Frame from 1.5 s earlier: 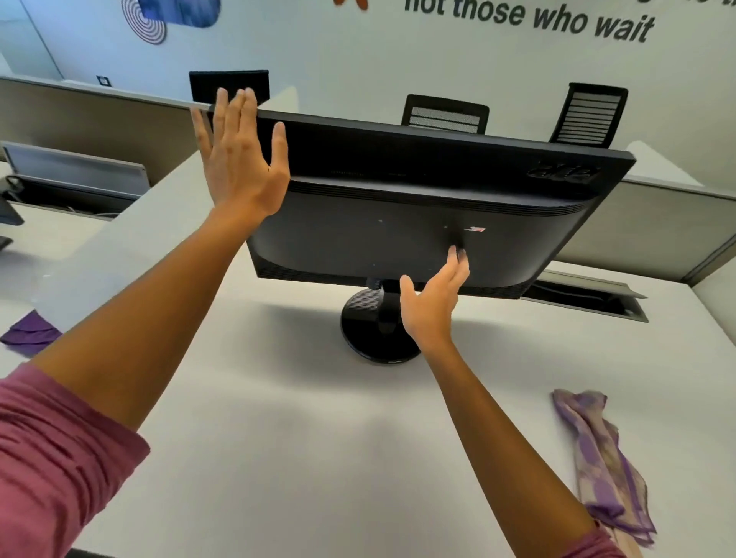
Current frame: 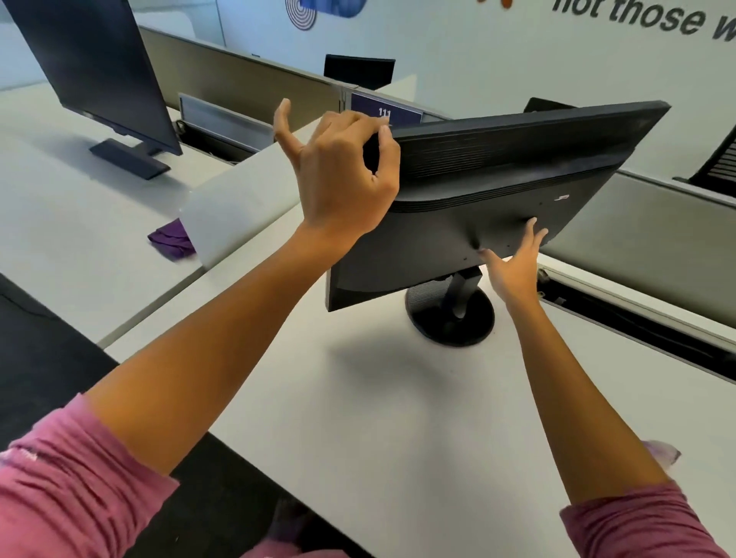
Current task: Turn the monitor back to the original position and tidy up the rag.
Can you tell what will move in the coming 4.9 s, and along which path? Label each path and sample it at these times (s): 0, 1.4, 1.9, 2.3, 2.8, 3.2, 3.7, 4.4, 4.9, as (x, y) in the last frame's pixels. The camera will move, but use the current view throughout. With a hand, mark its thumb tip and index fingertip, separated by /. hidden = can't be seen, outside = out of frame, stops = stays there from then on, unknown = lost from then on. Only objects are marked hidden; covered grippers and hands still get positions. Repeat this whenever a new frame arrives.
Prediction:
black Acer monitor: (471, 207) (491, 234) (518, 249) (519, 237) (505, 225) (484, 222) (482, 224) (492, 228) (493, 226)
left hand: (378, 126)/(386, 134) (456, 264)/(485, 187) (451, 255)/(455, 208) (429, 276)/(418, 243) (414, 281)/(393, 257) (398, 281)/(372, 260) (353, 268)/(328, 253) (349, 258)/(332, 238) (351, 262)/(332, 240)
right hand: (477, 249)/(531, 220) (403, 286)/(483, 272) (558, 349)/(612, 336) (672, 351)/(691, 338) (717, 305)/(697, 307) (713, 280)/(701, 268) (617, 365)/(618, 358) (579, 357)/(622, 365) (572, 344)/(625, 362)

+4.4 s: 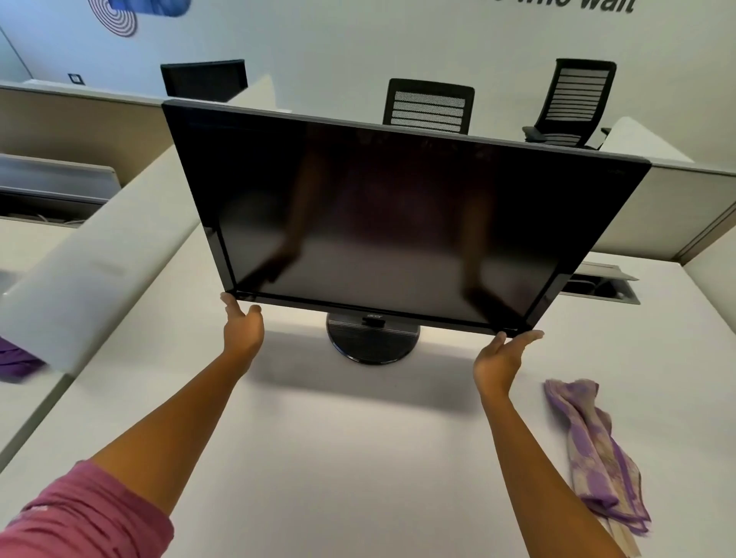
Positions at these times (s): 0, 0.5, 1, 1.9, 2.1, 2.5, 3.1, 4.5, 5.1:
purple and beige patterned rag: (598, 454) (598, 454) (598, 454) (596, 452) (600, 464) (594, 496) (585, 478) (594, 414) (579, 450)
left hand: (251, 308)/(224, 291) (255, 311)/(226, 292) (296, 329)/(269, 308) (574, 469)/(583, 431) (597, 501)/(589, 478) (588, 486)/(554, 445) (575, 403)/(557, 419) (612, 389)/(604, 358) (545, 394)/(543, 394)
right hand: (501, 333)/(536, 328) (492, 323)/(538, 324) (493, 356)/(526, 340) (603, 477)/(636, 474) (608, 499)/(633, 491) (615, 459)/(630, 455) (593, 422)/(581, 419) (655, 361)/(645, 358) (607, 432)/(598, 432)

